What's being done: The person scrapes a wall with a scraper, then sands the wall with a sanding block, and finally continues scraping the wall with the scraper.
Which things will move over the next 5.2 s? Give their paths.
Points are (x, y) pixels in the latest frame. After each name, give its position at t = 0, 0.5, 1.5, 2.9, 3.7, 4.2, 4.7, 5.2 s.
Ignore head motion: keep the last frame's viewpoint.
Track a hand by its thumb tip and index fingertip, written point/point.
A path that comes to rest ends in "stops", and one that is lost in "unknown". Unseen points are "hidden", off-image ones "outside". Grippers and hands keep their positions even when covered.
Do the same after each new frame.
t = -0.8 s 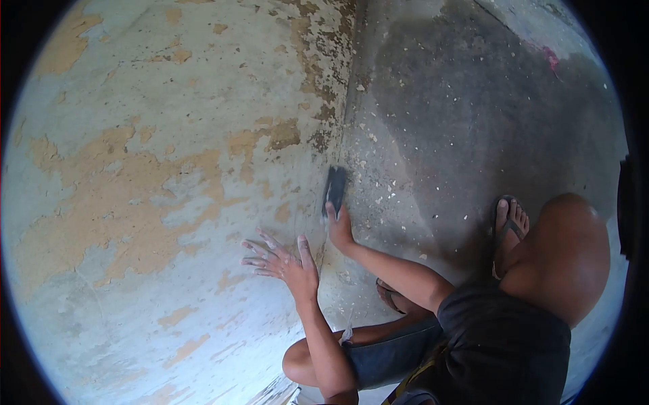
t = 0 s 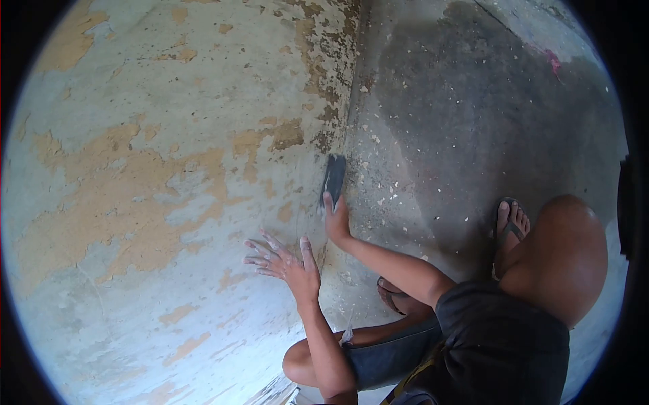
dark gray sanding block: (334, 180) (332, 184) (327, 193) (327, 190) (324, 189) (326, 187) (336, 164) (337, 195)
right hand: (325, 195)/(328, 195) (326, 200)/(330, 195) (322, 207)/(324, 206) (322, 204)/(327, 200) (321, 199)/(325, 198) (323, 206)/(328, 203) (329, 180)/(331, 182) (330, 209)/(334, 207)

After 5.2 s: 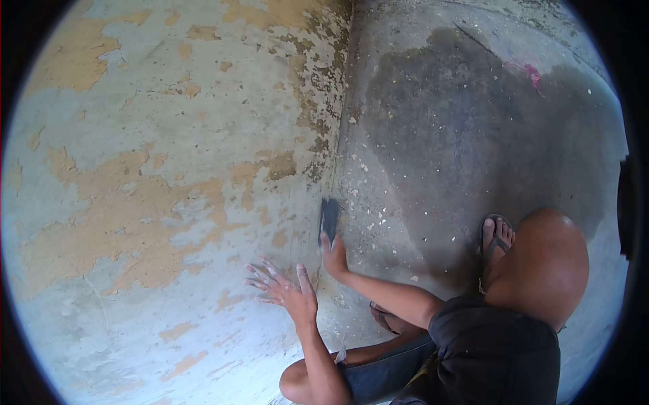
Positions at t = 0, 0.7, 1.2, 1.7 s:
dark gray sanding block: (329, 222) (322, 200) (314, 211) (308, 226)
left hand: (302, 266)/(260, 259) (272, 291)/(247, 278) (272, 274)/(232, 276) (269, 271)/(229, 276)
right hand: (322, 235)/(326, 233) (315, 216)/(319, 214) (309, 228)/(312, 226) (306, 241)/(309, 236)

